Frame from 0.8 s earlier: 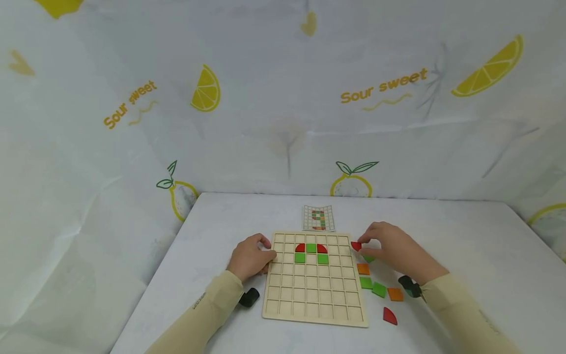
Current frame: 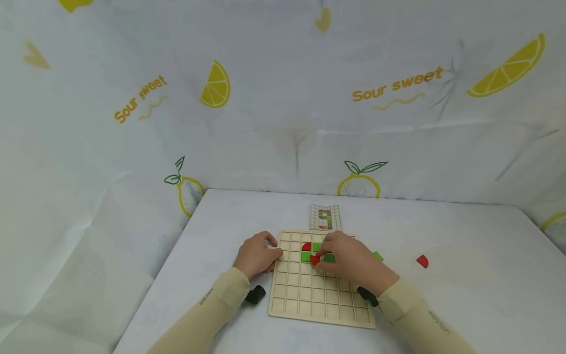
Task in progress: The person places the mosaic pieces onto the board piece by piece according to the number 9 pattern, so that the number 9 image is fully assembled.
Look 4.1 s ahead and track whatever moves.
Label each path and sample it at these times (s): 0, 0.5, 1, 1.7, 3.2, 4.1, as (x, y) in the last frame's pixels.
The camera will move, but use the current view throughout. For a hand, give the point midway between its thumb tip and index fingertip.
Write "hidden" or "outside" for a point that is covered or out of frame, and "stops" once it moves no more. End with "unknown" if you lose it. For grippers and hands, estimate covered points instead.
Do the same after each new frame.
green square tile: (378, 257) (378, 257) (378, 257) (378, 257) (376, 254) (367, 249)
right hand: (324, 267) (316, 272) (316, 272) (316, 272) (388, 262) (379, 255)

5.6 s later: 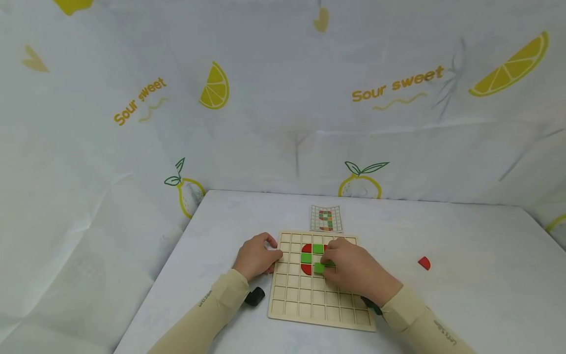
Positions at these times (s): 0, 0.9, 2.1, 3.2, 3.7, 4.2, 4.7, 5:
right hand: (333, 272) (331, 273) (335, 264) (342, 259) (376, 258) (411, 288) (413, 306) (412, 306)

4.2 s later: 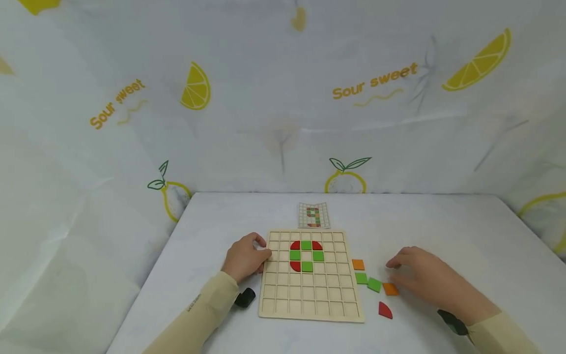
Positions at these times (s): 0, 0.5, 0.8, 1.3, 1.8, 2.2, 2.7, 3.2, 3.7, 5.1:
orange square tile: (390, 289) (390, 288) (390, 288) (391, 275) (371, 262) (341, 255) (321, 262) (319, 264) stops
right hand: (396, 278) (398, 295) (398, 295) (398, 281) (379, 268) (348, 260) (328, 268) (327, 270) (326, 270) (384, 292)

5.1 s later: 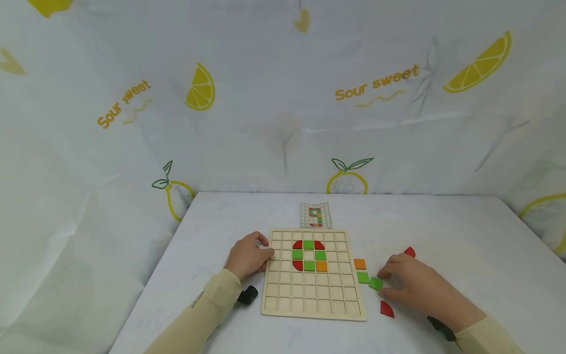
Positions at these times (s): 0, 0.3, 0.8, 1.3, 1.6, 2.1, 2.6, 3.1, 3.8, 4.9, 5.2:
green square tile: (376, 283) (378, 280) (364, 267) (332, 269) (326, 274) (321, 277) stops
green square tile: (363, 277) (363, 277) (363, 277) hidden hidden hidden hidden hidden (363, 277) (359, 273) (346, 273)
right hand: (386, 291) (388, 287) (373, 273) (343, 276) (336, 279) (331, 281) (332, 281) (336, 278) (372, 281) (368, 279) (355, 281)

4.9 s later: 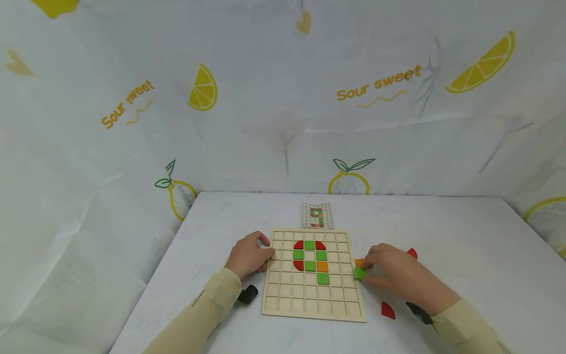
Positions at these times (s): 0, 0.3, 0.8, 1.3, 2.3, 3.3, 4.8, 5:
green square tile: (360, 273) (346, 274) (326, 285) (324, 290) stops
red quarter-circle tile: (412, 254) (412, 254) (412, 254) (412, 254) (412, 254) (412, 254) (394, 262) (387, 262)
right hand: (369, 280) (355, 281) (336, 291) (335, 296) (346, 285) (420, 259) (402, 269) (393, 268)

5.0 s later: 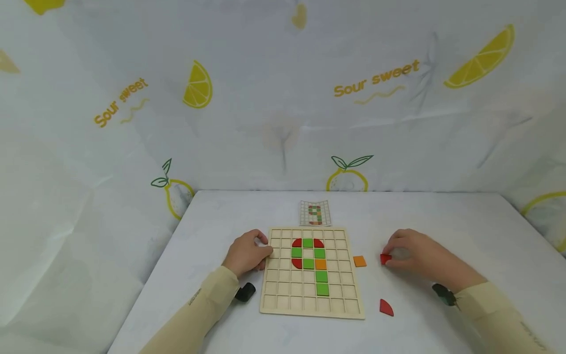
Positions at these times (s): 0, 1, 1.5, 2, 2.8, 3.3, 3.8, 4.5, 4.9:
red quarter-circle tile: (386, 259) (331, 288) (324, 302) stops
right hand: (392, 265) (337, 296) (332, 307) (332, 308) (375, 307) (383, 274) (369, 264) stops

